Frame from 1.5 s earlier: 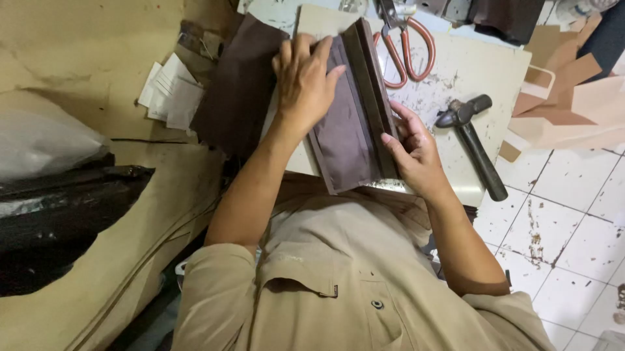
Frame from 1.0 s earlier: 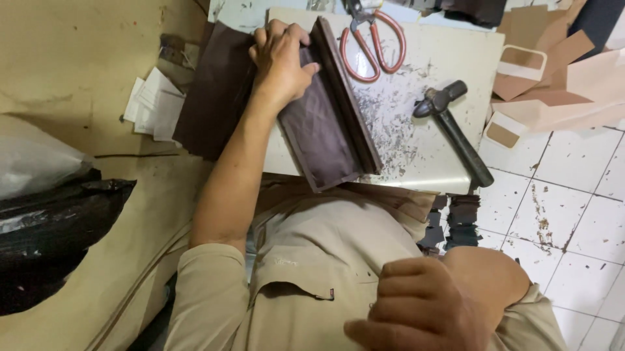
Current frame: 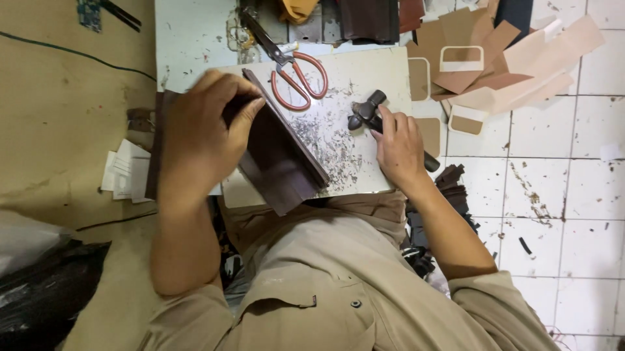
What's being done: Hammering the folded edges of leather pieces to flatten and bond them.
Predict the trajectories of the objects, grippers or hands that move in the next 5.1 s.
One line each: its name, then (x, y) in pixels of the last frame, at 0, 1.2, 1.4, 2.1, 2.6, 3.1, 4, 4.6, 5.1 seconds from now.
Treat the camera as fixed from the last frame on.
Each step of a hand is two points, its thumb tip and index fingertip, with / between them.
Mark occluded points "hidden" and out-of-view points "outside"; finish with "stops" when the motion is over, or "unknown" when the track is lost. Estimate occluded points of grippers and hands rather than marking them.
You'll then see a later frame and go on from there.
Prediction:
black ball-peen hammer: (381, 125) (403, 68) (401, 72) (389, 107) (380, 135) (369, 160) (359, 183) (392, 126) (393, 131)
dark brown leather piece: (262, 156) (348, 110) (347, 110) (347, 109) (346, 111) (345, 119) (355, 119) (342, 112) (330, 111)
left hand: (262, 102)/(255, 98) (369, 182)/(364, 144) (369, 182)/(364, 145) (362, 183)/(356, 152) (343, 157)/(338, 140) (333, 136)/(335, 126) (334, 98)/(345, 83) (339, 96)/(335, 88) (321, 119)/(296, 92)
right hand: (377, 130)/(382, 108) (404, 69)/(400, 75) (404, 76)/(407, 87) (392, 110)/(393, 104) (383, 139)/(378, 126) (372, 164)/(367, 152) (361, 187)/(357, 176) (377, 133)/(385, 116) (342, 112)/(343, 106)

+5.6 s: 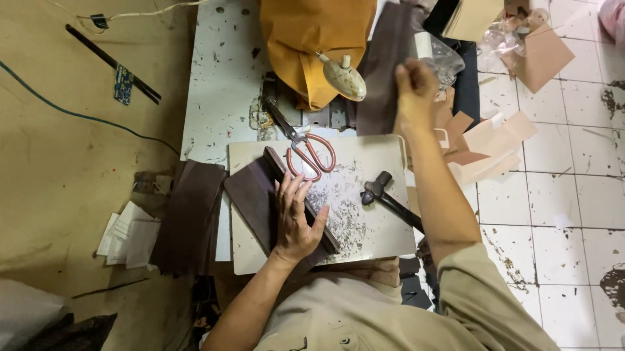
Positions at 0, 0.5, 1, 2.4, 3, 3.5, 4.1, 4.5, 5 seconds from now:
brown hinged folding jig: (267, 200) (267, 200) (267, 200) (283, 209) (288, 210) (287, 210) (294, 205) (296, 200) (295, 199)
dark brown leather piece: (383, 70) (368, 85) (365, 107) (355, 117) stops
dark brown leather piece: (187, 216) (187, 216) (187, 216) (187, 216) (204, 223) (196, 231) (223, 263) (268, 224) (275, 218)
left hand: (326, 207)/(312, 184) (327, 208)/(311, 184) (326, 208)/(312, 184) (205, 187)/(219, 164) (215, 181)/(219, 170) (186, 191)/(202, 188) (234, 205)/(226, 198) (266, 176)/(252, 160) (267, 173)/(264, 170)
right hand: (399, 67)/(402, 62) (383, 74)/(383, 62) (368, 70)/(375, 65) (310, 225)/(307, 195) (313, 225)/(312, 197) (313, 224)/(311, 197) (312, 222)/(307, 198) (300, 233)/(314, 194) (302, 233)/(310, 195)

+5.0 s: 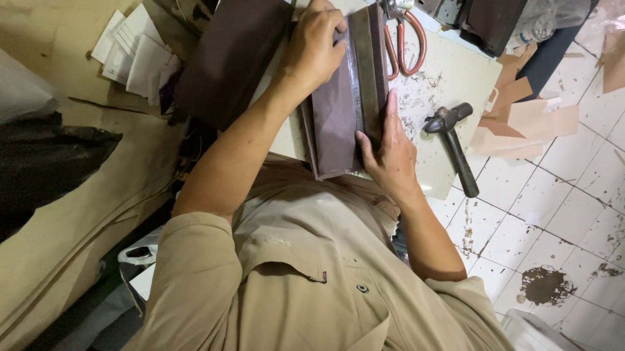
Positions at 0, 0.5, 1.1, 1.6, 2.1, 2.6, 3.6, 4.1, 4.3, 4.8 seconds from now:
brown hinged folding jig: (363, 90) (362, 89) (360, 98) (361, 99) (357, 88) (340, 81) (325, 72) (370, 99) (371, 111) (386, 108)
dark brown leather piece: (334, 102) (334, 109) (334, 116) (341, 122) (331, 101) (311, 75) (329, 96) (338, 107) (342, 110) (352, 118)
left hand: (340, 40)/(342, 34) (358, 70)/(341, 64) (357, 137)/(345, 59) (356, 157)/(345, 81) (356, 156)/(345, 89) (348, 155)/(341, 88) (368, 68)/(370, 25) (322, 50)/(321, 22) unknown
right hand: (359, 133)/(395, 91) (363, 133)/(392, 93) (363, 157)/(392, 123) (417, 140)/(384, 116) (423, 99)/(370, 67) (352, 101)/(350, 61) (316, 126)/(334, 77) (380, 126)/(389, 91) (379, 131)/(387, 100) (381, 136)/(393, 105)

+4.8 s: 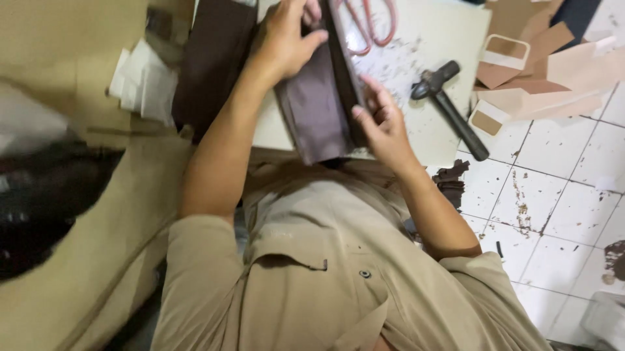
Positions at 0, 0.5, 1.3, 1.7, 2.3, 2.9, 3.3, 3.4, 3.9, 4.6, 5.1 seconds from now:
black ball-peen hammer: (448, 108) (445, 98) (471, 2) (469, 8) (456, 43) (442, 72) (429, 95) (427, 102) (414, 132) (418, 133) (450, 95)
brown hinged folding jig: (342, 78) (310, 59) stops
dark brown leather piece: (312, 96) outside (420, 40) (420, 36) (424, 38) (419, 44) (421, 47) (422, 51) (411, 69) (417, 67) (437, 41)
left hand: (327, 36)/(315, 16) (484, 55)/(498, 40) (428, 113)/(424, 72) (430, 112)/(424, 72) (429, 109)/(416, 86) (402, 99)/(400, 97) (406, 81)/(395, 83) (406, 60)/(396, 67) (412, 39)/(406, 7) (416, 41)/(420, 22) (417, 54)/(409, 41)
right hand: (355, 110)/(362, 77) (443, 113)/(459, 70) (477, 0)/outside (476, 7)/(474, 9) (464, 41)/(464, 28) (445, 78)/(448, 53) (434, 102)/(436, 77) (435, 109)/(433, 85) (424, 137)/(421, 115) (423, 140)/(423, 115) (430, 102)/(442, 77)

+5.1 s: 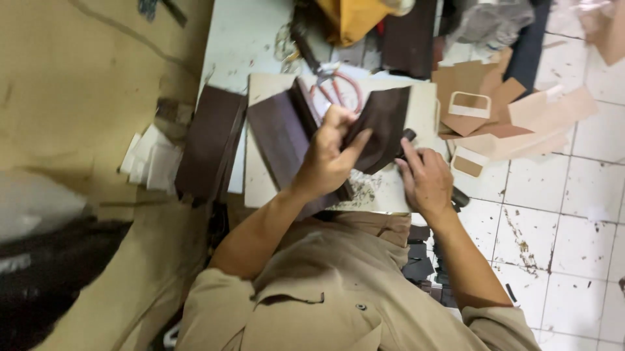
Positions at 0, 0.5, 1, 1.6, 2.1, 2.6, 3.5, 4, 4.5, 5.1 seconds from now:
black ball-peen hammer: (414, 154) (419, 167) stops
brown hinged folding jig: (291, 137) (291, 137) (291, 137) (291, 137) (298, 148) (297, 147) (295, 147) (313, 139) (311, 135) (313, 133)
dark brown leather piece: (377, 129) (396, 111) (408, 41) (402, 51) stops
dark brown leather piece: (210, 142) (210, 142) (210, 142) (210, 142) (210, 142) (219, 150) (203, 146) (288, 155) (289, 154) (294, 155)
left hand: (372, 132)/(364, 123) (345, 145)/(330, 123) (347, 159)/(335, 133) (319, 152)/(309, 125) (234, 109)/(239, 88) (233, 107)/(228, 99) (208, 98)/(203, 100) (285, 104)/(287, 100) (285, 105)/(279, 99) (294, 108)/(293, 112)
right hand: (397, 162)/(403, 141) (419, 99)/(423, 92) (426, 7)/outside (399, 76)/(399, 67) (323, 168)/(329, 138) (326, 165)/(330, 138) (326, 162)/(329, 138) (337, 169)/(330, 133) (320, 171)/(332, 133) (324, 169)/(332, 133)

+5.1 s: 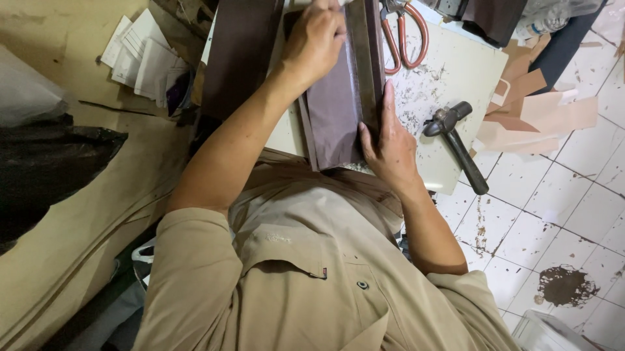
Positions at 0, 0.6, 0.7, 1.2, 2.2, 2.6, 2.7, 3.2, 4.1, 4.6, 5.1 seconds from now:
brown hinged folding jig: (363, 78) (360, 88) (361, 92) (361, 89) (346, 75) (337, 71) (333, 72) (320, 33) (375, 81) (385, 85) (383, 51)
dark brown leather piece: (330, 99) (331, 108) (332, 108) (337, 110) (323, 84) (303, 38) (306, 42) (318, 64) (337, 99) (351, 99) (510, 67)
left hand: (344, 38)/(342, 43) (355, 131)/(343, 42) (355, 131)/(343, 43) (356, 147)/(343, 65) (351, 146)/(342, 78) (325, 124)/(328, 58) (318, 80)/(316, 24) (398, 87)/(394, 24) (347, 46)/outside (369, 45)/(371, 19) (467, 128)/(473, 130)
right hand: (364, 125)/(391, 84) (361, 150)/(395, 112) (363, 150)/(395, 115) (410, 136)/(383, 115) (391, 87)/(360, 47) (331, 94)/(340, 54) (319, 98)/(334, 56) (316, 111)/(333, 54) (380, 106)/(387, 72) (377, 114)/(391, 79) (512, 85)/(526, 59)

